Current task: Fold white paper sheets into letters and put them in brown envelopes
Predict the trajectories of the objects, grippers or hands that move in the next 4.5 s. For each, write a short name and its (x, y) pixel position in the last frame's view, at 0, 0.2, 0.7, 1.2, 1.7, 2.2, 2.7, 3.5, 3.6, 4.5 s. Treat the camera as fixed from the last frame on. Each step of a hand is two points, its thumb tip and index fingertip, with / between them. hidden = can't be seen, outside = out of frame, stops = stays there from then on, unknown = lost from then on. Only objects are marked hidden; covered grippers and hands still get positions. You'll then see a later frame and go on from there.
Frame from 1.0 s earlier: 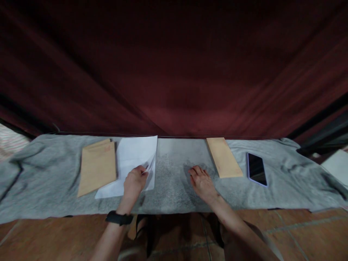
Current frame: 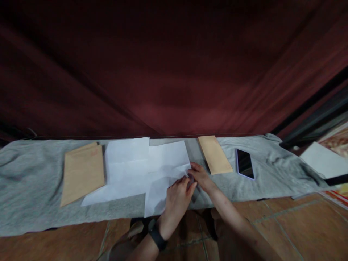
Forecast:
white paper sheet: (168, 173) (179, 170) stops
left hand: (191, 183)/(191, 184) (177, 178)/(178, 174) (185, 180)/(187, 168) (172, 174)/(168, 163) (172, 174)/(167, 162) (174, 161)/(175, 151) (166, 159)/(163, 150) (169, 155)/(165, 147) (168, 156)/(164, 148) (168, 189)/(164, 173)
right hand: (189, 172)/(184, 170) (196, 170)/(191, 165) (181, 171)/(178, 163) (186, 176)/(187, 163) (190, 174)/(191, 163) (177, 160)/(176, 153) (184, 160)/(187, 151) (186, 160)/(189, 152) (187, 160)/(190, 151) (193, 185)/(195, 171)

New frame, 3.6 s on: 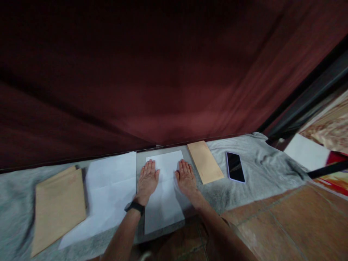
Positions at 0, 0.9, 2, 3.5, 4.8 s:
white paper sheet: (166, 186) (166, 186) (167, 185) (165, 174) (165, 177)
left hand: (157, 171)/(153, 162) (159, 209)/(153, 192) (151, 222)/(166, 210) (150, 183)/(150, 188) (149, 182)/(146, 173)
right hand: (177, 172)/(180, 162) (186, 200)/(186, 184) (189, 224)/(179, 204) (185, 174)/(186, 178) (183, 175)/(183, 165)

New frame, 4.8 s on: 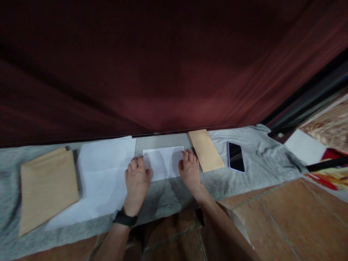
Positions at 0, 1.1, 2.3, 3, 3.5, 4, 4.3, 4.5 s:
left hand: (147, 168)/(144, 158) (162, 164)/(164, 152) (167, 162)/(167, 150) (157, 163)/(152, 152) (163, 167)/(160, 153) (166, 170)/(166, 158) (163, 171)/(161, 160) (160, 172)/(158, 160)
right hand: (183, 162)/(183, 153) (161, 158)/(161, 150) (166, 157)/(166, 148) (172, 159)/(176, 148) (174, 159)/(176, 148) (168, 166)/(168, 155) (174, 165)/(174, 154) (176, 165)/(178, 153)

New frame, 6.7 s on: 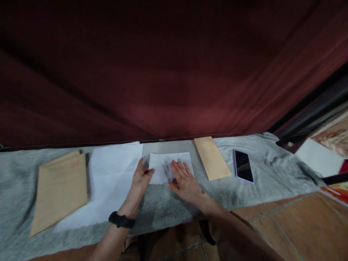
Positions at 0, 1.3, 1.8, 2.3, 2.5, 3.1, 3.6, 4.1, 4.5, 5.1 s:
white paper sheet: (171, 167) (167, 177) (172, 173) (173, 176) stops
left hand: (154, 169)/(144, 159) (155, 164)/(149, 157) (155, 173)/(152, 157) (160, 169)/(157, 158) (179, 173)/(177, 161) (168, 175)/(162, 164) (170, 174)/(171, 161) (171, 174)/(169, 162) (168, 175)/(164, 163) (167, 177)/(164, 164)
right hand: (169, 184)/(170, 165) (190, 168)/(190, 167) (192, 168)/(189, 162) (170, 175)/(171, 163) (172, 177)/(171, 164) (181, 172)/(184, 160) (174, 172)/(174, 162) (175, 172)/(174, 162) (180, 172)/(182, 160) (184, 173)/(185, 161)

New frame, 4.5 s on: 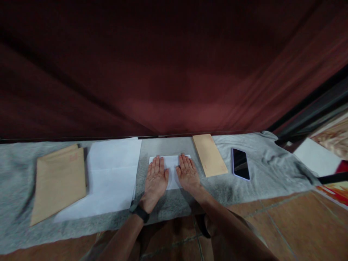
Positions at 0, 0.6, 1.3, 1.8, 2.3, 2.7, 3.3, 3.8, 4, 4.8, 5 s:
left hand: (166, 171)/(162, 159) (165, 173)/(163, 160) (167, 175)/(166, 164) (178, 175)/(177, 162) (170, 171)/(168, 160) (167, 172)/(168, 160) (163, 174)/(161, 161) (160, 178)/(157, 165) (160, 179)/(158, 164) (178, 188)/(175, 174) (182, 195)/(178, 176)
right hand: (178, 168)/(180, 157) (182, 169)/(183, 157) (177, 174)/(177, 162) (180, 174)/(179, 162) (180, 172)/(182, 160) (173, 170)/(172, 160) (175, 171)/(179, 159) (183, 171)/(185, 160) (184, 173)/(186, 161) (179, 172)/(178, 161) (181, 168)/(180, 158)

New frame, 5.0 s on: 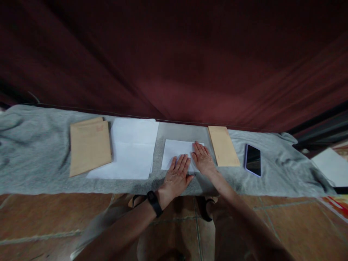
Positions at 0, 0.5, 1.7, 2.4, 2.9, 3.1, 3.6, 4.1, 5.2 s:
white paper sheet: (185, 156) (185, 156) (185, 156) (185, 156) (181, 158) (181, 150) (187, 155) (183, 155) (184, 158)
left hand: (193, 176)/(190, 160) (197, 190)/(193, 171) (186, 156)/(185, 145) (172, 152)/(167, 141) (170, 150)/(163, 137) (171, 149)/(166, 141) (172, 148)/(169, 148) (176, 163)/(174, 158) (185, 167)/(187, 155)
right hand: (193, 154)/(193, 145) (184, 163)/(177, 155) (189, 158)/(188, 147) (200, 156)/(205, 146) (200, 154)/(199, 151) (199, 152)/(196, 151) (203, 145)/(201, 144) (202, 155)/(193, 146) (199, 178)/(187, 165)

